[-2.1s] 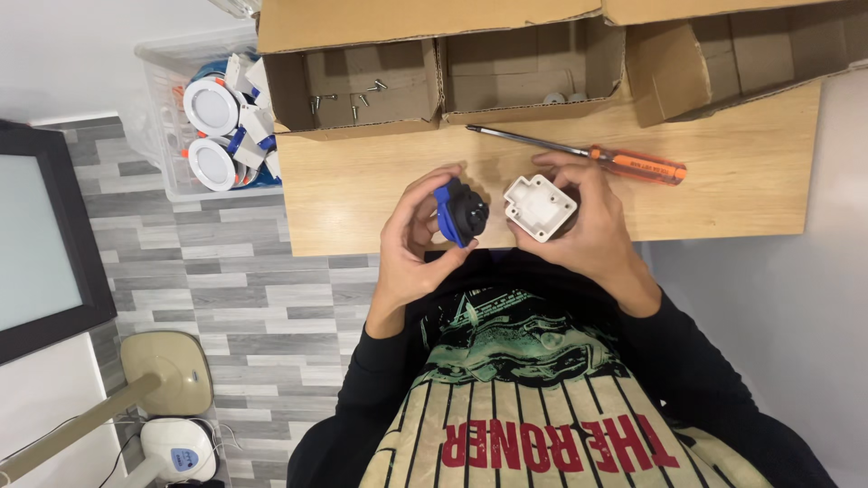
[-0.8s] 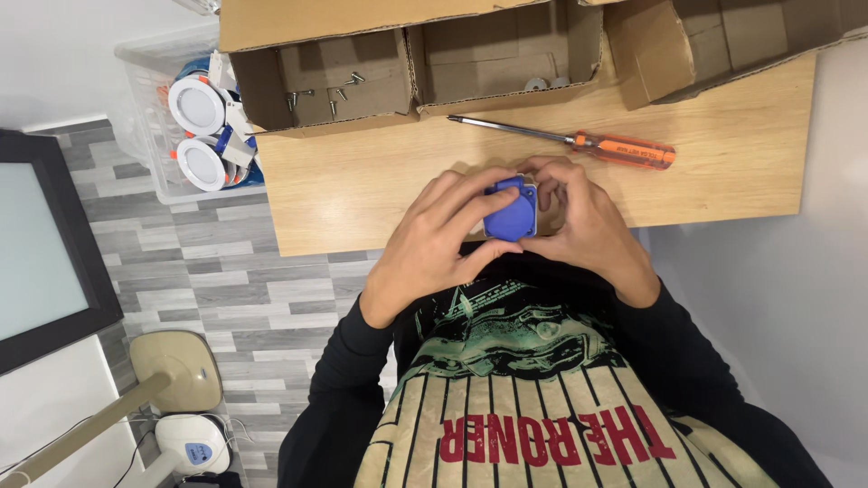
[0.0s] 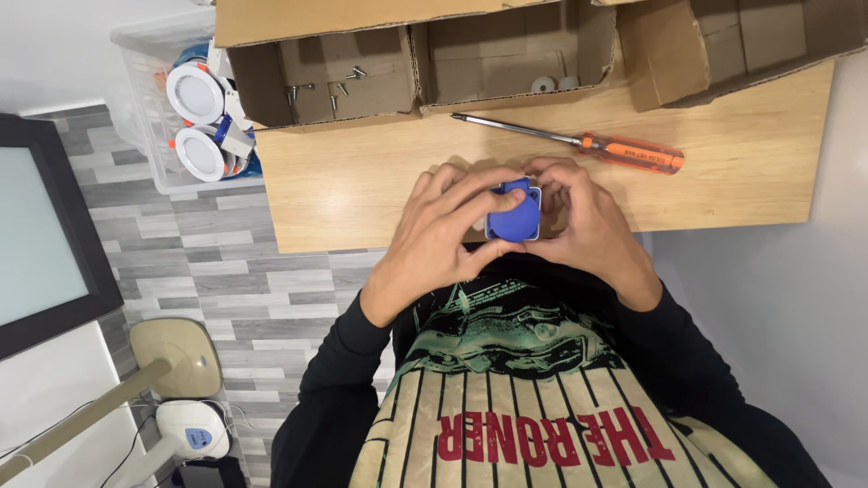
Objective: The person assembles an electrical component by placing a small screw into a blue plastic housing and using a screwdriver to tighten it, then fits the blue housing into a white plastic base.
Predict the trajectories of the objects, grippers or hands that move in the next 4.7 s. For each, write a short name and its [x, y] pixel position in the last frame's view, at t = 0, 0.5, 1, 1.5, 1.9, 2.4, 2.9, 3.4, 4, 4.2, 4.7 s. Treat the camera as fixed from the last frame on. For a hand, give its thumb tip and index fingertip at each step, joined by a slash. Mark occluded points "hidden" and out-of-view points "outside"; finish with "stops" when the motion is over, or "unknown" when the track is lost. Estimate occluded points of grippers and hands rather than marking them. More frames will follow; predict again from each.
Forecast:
blue plastic socket housing: [514, 213] [512, 215] [511, 216] [501, 206] [483, 197] stops
white plastic base: [532, 211] [529, 213] [515, 211] [498, 212] [483, 203] stops
left hand: [524, 248]/[518, 201] [524, 251]/[524, 204] [536, 246]/[531, 198] [509, 239]/[523, 195] [465, 225]/[505, 201] [459, 110]/[467, 89] [451, 108]/[465, 100] [451, 107]/[454, 125] [451, 110]/[450, 137] stops
right hand: [502, 237]/[542, 182] [503, 240]/[537, 182] [504, 251]/[535, 180] [506, 234]/[536, 183] [509, 240]/[532, 187] [504, 110]/[488, 78] [476, 66]/[454, 85] [469, 75]/[474, 91] [515, 58]/[499, 60] [520, 62]/[504, 59] [519, 62]/[500, 51]

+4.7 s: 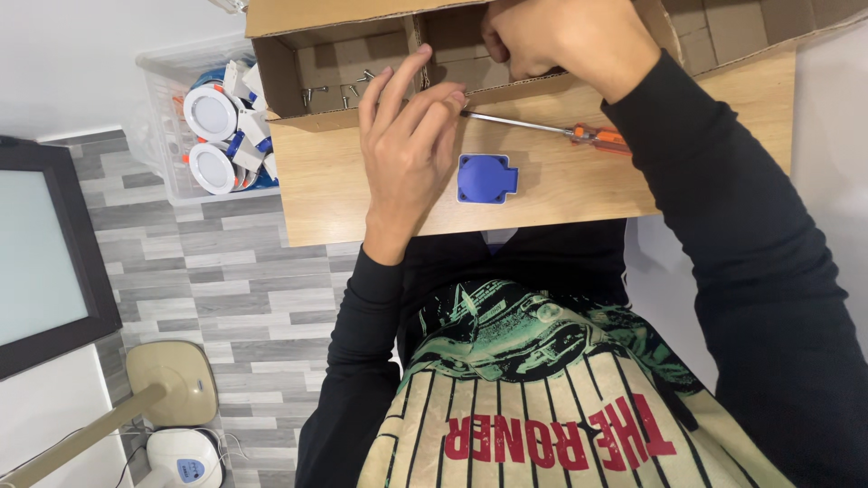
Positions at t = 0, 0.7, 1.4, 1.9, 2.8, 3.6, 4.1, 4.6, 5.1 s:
blue plastic socket housing: [486, 178] [486, 178] [491, 180] [498, 190] [505, 204] [503, 197] [502, 183] [497, 176] [498, 168]
white plastic base: [486, 182] [486, 182] [493, 176] [502, 168] [510, 174] [508, 170] [502, 167] [492, 174] [490, 167]
orange-handled screwdriver: [579, 133] [579, 133] [579, 133] [579, 133] [579, 133] [579, 133] [573, 136] [638, 172] [454, 60]
small white plastic plug: hidden [559, 135] [526, 182] [530, 188] [538, 200] hidden hidden hidden hidden
left hand: [454, 94]/[453, 120] [483, 160]/[478, 149] [518, 196]/[481, 145] [526, 206]/[492, 159] [531, 218]/[500, 180] [526, 212]/[501, 175] [529, 203]/[511, 165] [520, 202]/[509, 163] [520, 193]/[512, 154]
right hand: [513, 71]/[496, 63] [565, 152]/[559, 138] [527, 186]/[527, 174] [530, 191]/[530, 181] [532, 206]/[539, 193] [563, 193]/[569, 181] [602, 150]/[620, 129] [734, 199]/[708, 160] [512, 87]/[509, 63]

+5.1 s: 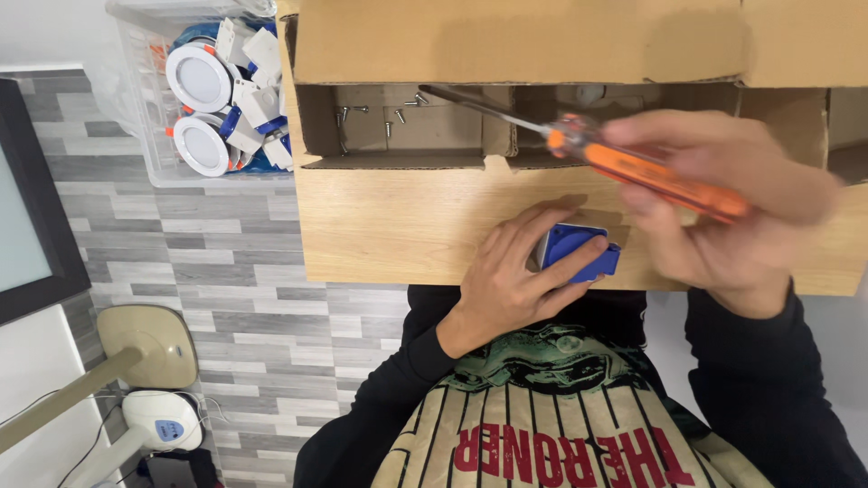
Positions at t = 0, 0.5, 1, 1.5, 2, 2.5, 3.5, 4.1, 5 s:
blue plastic socket housing: [580, 253] [577, 258] [586, 273] [585, 288] [585, 288] [585, 288] [593, 279] stops
white plastic base: [567, 245] [564, 253] [577, 278] [579, 283] [579, 283] [579, 283] [588, 278] stops
orange-handled screwdriver: [563, 138] [532, 144] [628, 205] [780, 268] [791, 303] [804, 300] [805, 336] [732, 276] [723, 312]
small metal screw: [422, 98] [415, 98] [453, 111] [490, 192] [505, 239] [529, 247] [612, 257] [596, 241] hidden
left hand: [596, 276]/[601, 241] [592, 280]/[601, 244] [609, 304]/[605, 257] [505, 273]/[491, 233] [531, 279]/[531, 270] [553, 290]/[555, 283] [641, 324]/[628, 235] [631, 309]/[623, 247] [635, 315]/[624, 255]
right hand: [630, 184]/[628, 148] [597, 176]/[623, 147] [726, 236]/[816, 211] outside outside/[865, 253] outside [845, 327]/outside [654, 277]/[802, 165] [697, 323]/[785, 219]

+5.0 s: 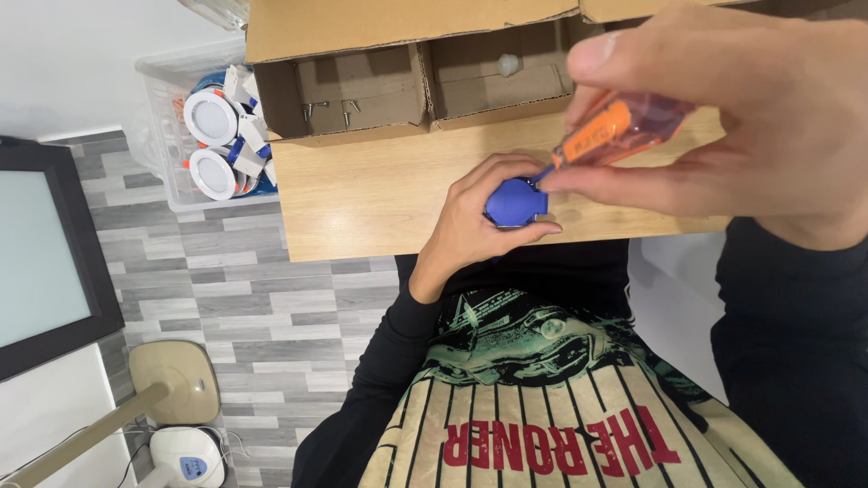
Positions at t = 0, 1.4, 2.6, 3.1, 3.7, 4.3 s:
orange-handled screwdriver: [564, 156] [574, 173] [563, 184] [569, 169] [623, 212] [571, 181]
right hand: [565, 186]/[577, 55] [508, 212]/[608, 131] [617, 182]/[573, 154] [524, 181]/[561, 128] [650, 175]/[543, 184] [520, 217]/[565, 140]

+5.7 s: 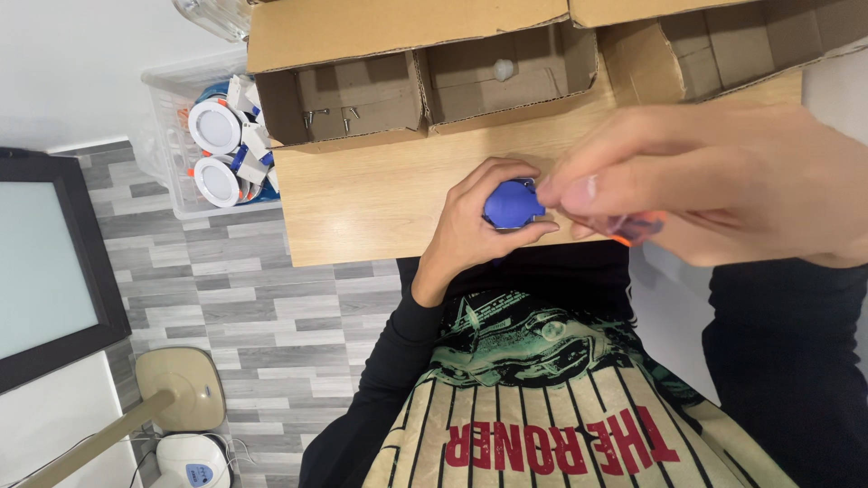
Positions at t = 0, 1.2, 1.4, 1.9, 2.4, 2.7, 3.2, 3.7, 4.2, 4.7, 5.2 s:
blue plastic socket housing: [513, 205] [502, 204] [501, 203] [498, 202] [490, 196] [489, 196] [498, 209] [499, 232] stops
white plastic base: [513, 209] hidden hidden hidden hidden hidden [501, 220] [497, 234] stops
orange-handled screwdriver: [604, 221] [664, 234] [760, 281] [678, 283] [461, 133] [446, 129] [431, 73] [615, 189] [645, 267] [659, 270] [700, 237]
small metal screw: [354, 113] [354, 113] [354, 113] [354, 113] [354, 113] [354, 113] [328, 88] [410, 179] [463, 224] [479, 239] [515, 242]
left hand: [558, 231]/[536, 176] [541, 226]/[517, 173] [532, 216]/[514, 174] [526, 219]/[507, 174] [515, 207]/[499, 168] [519, 205]/[497, 163] [537, 243]/[506, 177] [412, 238]/[399, 204] [461, 250]/[455, 234] [477, 264]/[473, 262] [501, 282]/[482, 224]
right hand: [643, 180]/[576, 201] [736, 260]/[718, 232] [742, 247]/[751, 259] [747, 220]/[745, 232] [543, 139]/[514, 118] [510, 145]/[498, 126] [500, 74]/[539, 38] [729, 202]/[790, 176] [756, 287]/[825, 278] [773, 285]/[842, 274] [857, 254]/[820, 208]

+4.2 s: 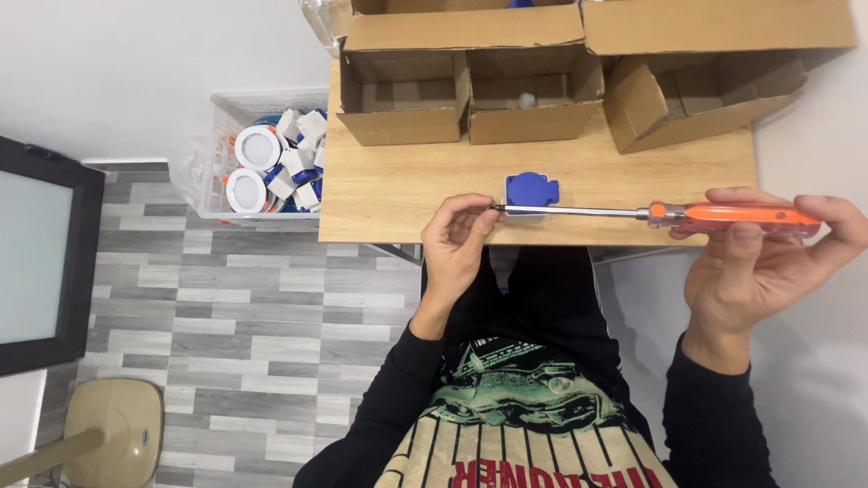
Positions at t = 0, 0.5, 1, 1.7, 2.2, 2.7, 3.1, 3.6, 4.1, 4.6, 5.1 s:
white plastic base: [528, 201] [528, 201] [528, 201] [525, 221] stops
orange-handled screwdriver: [658, 214] [669, 224] [702, 192] [651, 169] [619, 160] [627, 159] [614, 169] [617, 171] [615, 168] [616, 171] [618, 163]
small metal screw: [492, 207] [505, 224] [541, 216] [561, 210] stops
left hand: [494, 214]/[489, 201] [505, 231]/[503, 224] [530, 237]/[519, 180] [519, 239]/[543, 177] stops
right hand: [751, 216]/[804, 204] [764, 223]/[816, 209] [824, 179]/[791, 164] [720, 136]/[778, 79] [626, 148]/[693, 65] [584, 170]/[654, 73] [605, 184]/[652, 82] [596, 175]/[638, 92] [590, 179]/[649, 85] [616, 166]/[647, 88] [579, 177]/[652, 82]

